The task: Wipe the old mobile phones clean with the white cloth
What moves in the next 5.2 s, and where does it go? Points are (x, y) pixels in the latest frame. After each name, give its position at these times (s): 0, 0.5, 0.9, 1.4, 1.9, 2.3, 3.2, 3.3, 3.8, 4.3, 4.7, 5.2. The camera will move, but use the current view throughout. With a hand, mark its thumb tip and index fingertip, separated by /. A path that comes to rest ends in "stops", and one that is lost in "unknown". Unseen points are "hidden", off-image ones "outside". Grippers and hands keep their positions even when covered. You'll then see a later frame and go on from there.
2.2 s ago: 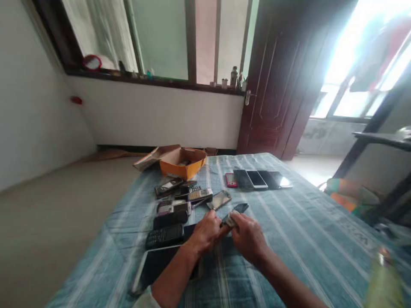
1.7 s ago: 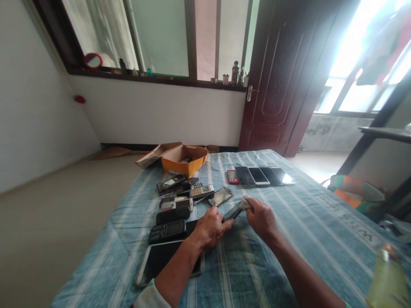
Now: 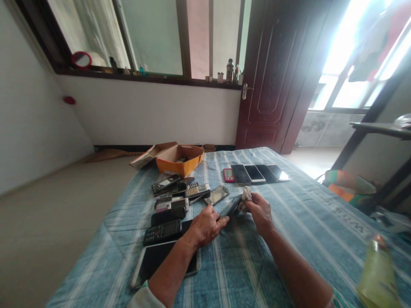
black smartphone: (231, 207) (230, 212) (239, 210) (240, 209) (241, 209) (241, 209) (241, 209) (242, 209) (227, 225) (242, 209) stops
white cloth: (246, 198) (236, 199) (224, 211) (225, 213) (225, 221) (223, 219) (223, 209) (224, 210) (222, 214) (218, 220) (219, 220) (222, 218)
left hand: (228, 217)/(222, 227) (230, 220)/(223, 225) (227, 231)/(222, 225) (226, 235)/(223, 223) (227, 232)/(222, 224) (227, 231)/(222, 224) (228, 232)/(222, 223) (227, 232)/(222, 224) (224, 232)/(223, 222) (221, 209)/(227, 208) (223, 213)/(228, 214) (225, 212)/(224, 210)
right hand: (245, 202)/(243, 195) (247, 205)/(237, 203) (228, 221)/(227, 230) (226, 228)/(223, 233) (230, 222)/(224, 223) (226, 225)/(224, 229) (226, 219)/(224, 225) (227, 220)/(225, 227) (229, 214)/(222, 222) (222, 222)/(212, 228) (228, 219)/(215, 218) (227, 215)/(217, 217)

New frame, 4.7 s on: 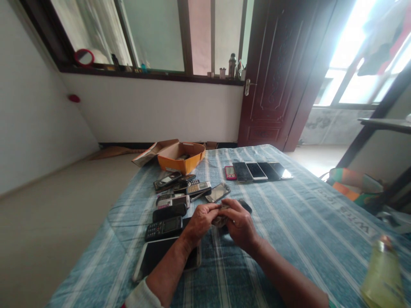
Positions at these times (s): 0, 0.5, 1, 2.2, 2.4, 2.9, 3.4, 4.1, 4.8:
black smartphone: (243, 207) (243, 207) (243, 207) (243, 207) (243, 207) (243, 207) (243, 207) (229, 217) (226, 219)
white cloth: (220, 217) (222, 215) (221, 215) (220, 210) (223, 209) (220, 210) (217, 218) (235, 203) hidden
left hand: (223, 211)/(228, 212) (225, 209)/(224, 208) (221, 207)/(221, 211) (219, 206)/(217, 203) (219, 205)/(216, 201) (218, 206)/(215, 202) (221, 209)/(218, 207) (225, 223)/(223, 204) (225, 230)/(222, 204)
right hand: (228, 216)/(216, 215) (228, 213)/(218, 215) (228, 215)/(218, 213) (224, 213)/(220, 212) (229, 214)/(218, 205) (226, 213)/(216, 210) (220, 220)/(215, 227) (237, 203)/(231, 207) (227, 213)/(224, 217)

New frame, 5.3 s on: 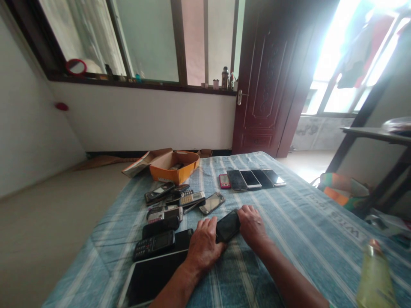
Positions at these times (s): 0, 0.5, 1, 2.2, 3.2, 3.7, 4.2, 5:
white cloth: hidden hidden hidden (233, 213) (221, 233) (221, 231) (234, 219) (231, 220)
left hand: (221, 243)/(217, 220) (216, 235)/(218, 223) (221, 243)/(220, 228) (221, 242)/(218, 220) (216, 240)/(220, 229) (218, 239)/(219, 231) stops
right hand: (245, 216)/(238, 220) (218, 244)/(215, 245) (243, 221)/(235, 225) (238, 219)/(233, 226) (227, 244)/(219, 243) (227, 240)/(220, 243) (240, 227)/(232, 229) (237, 228)/(229, 232)

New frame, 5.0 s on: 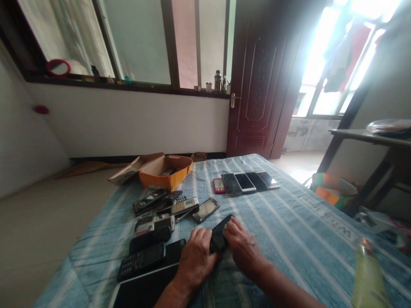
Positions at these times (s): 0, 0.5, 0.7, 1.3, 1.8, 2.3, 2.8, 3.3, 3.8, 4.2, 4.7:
black smartphone: (220, 234) (221, 233) (224, 225) (224, 224) (215, 236) (221, 234) (221, 232) (226, 225) (220, 234) (225, 227) (223, 236)
white cloth: (226, 228) (232, 222) (218, 236) (217, 234) (225, 224) (231, 215) (231, 218) (229, 221) (227, 224) (216, 239) (228, 222)
left hand: (214, 252)/(214, 243) (213, 252)/(215, 243) (214, 250)/(214, 241) (215, 249)/(215, 242) (213, 252)/(213, 226) (213, 251)/(215, 238) (212, 252)/(214, 241) (209, 245)/(213, 235) (215, 251)/(214, 235) (216, 248)/(214, 242) (219, 255)/(217, 240)
right hand: (232, 237)/(224, 241) (237, 228)/(230, 234) (222, 242)/(219, 248) (217, 244)/(219, 249) (214, 234)/(214, 238) (238, 223)/(231, 225) (238, 222)/(232, 224) (214, 249)/(209, 250) (233, 232)/(226, 237) (222, 253)/(215, 259) (235, 228)/(227, 231)

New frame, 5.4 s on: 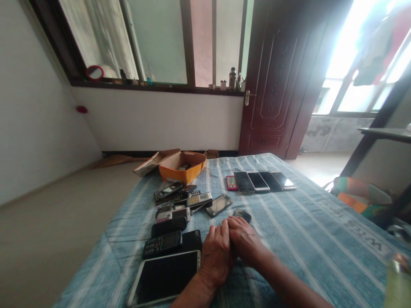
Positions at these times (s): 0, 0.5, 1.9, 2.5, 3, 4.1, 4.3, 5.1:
black smartphone: (242, 217) (236, 234) (236, 229) (236, 228) (236, 225) (241, 216) stops
white cloth: (242, 217) (242, 217) (234, 239) (233, 244) (233, 239) (232, 230) (233, 228) (235, 230)
left hand: (234, 242)/(229, 221) (239, 251)/(231, 228) (227, 260)/(229, 228) (232, 268)/(230, 233) (231, 252)/(230, 244) (234, 233)/(237, 235) (232, 230)/(235, 237) (237, 231)/(234, 234)
right hand: (228, 231)/(224, 239) (254, 224)/(242, 223) (232, 257)/(216, 256) (241, 249)/(237, 255) (246, 250)/(235, 250) (236, 234)/(228, 234) (236, 231)/(229, 232) (239, 230)/(233, 223)

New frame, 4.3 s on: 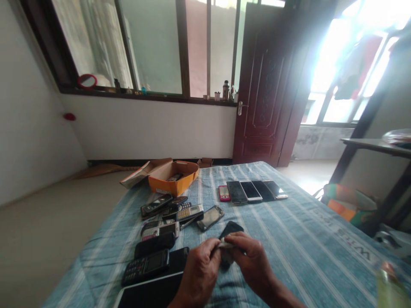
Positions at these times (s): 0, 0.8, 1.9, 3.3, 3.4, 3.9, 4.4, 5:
black smartphone: (231, 231) (231, 231) (231, 231) (231, 231) (231, 231) (229, 244) (232, 235) (227, 243)
white cloth: (224, 246) (227, 247) (224, 246) (235, 260) (235, 260) (232, 248) hidden hidden
left hand: (224, 248)/(227, 255) (228, 248)/(225, 251) (227, 255)/(225, 243) (240, 274)/(236, 262) (239, 269)/(232, 260) (229, 273)/(226, 249) (230, 267)/(225, 238) (231, 267)/(224, 241)
right hand: (228, 248)/(220, 249) (231, 247)/(224, 239) (228, 256)/(221, 240) (236, 268)/(235, 270) (236, 264)/(234, 266) (241, 254)/(230, 253) (221, 257)/(218, 258) (226, 250)/(223, 252)

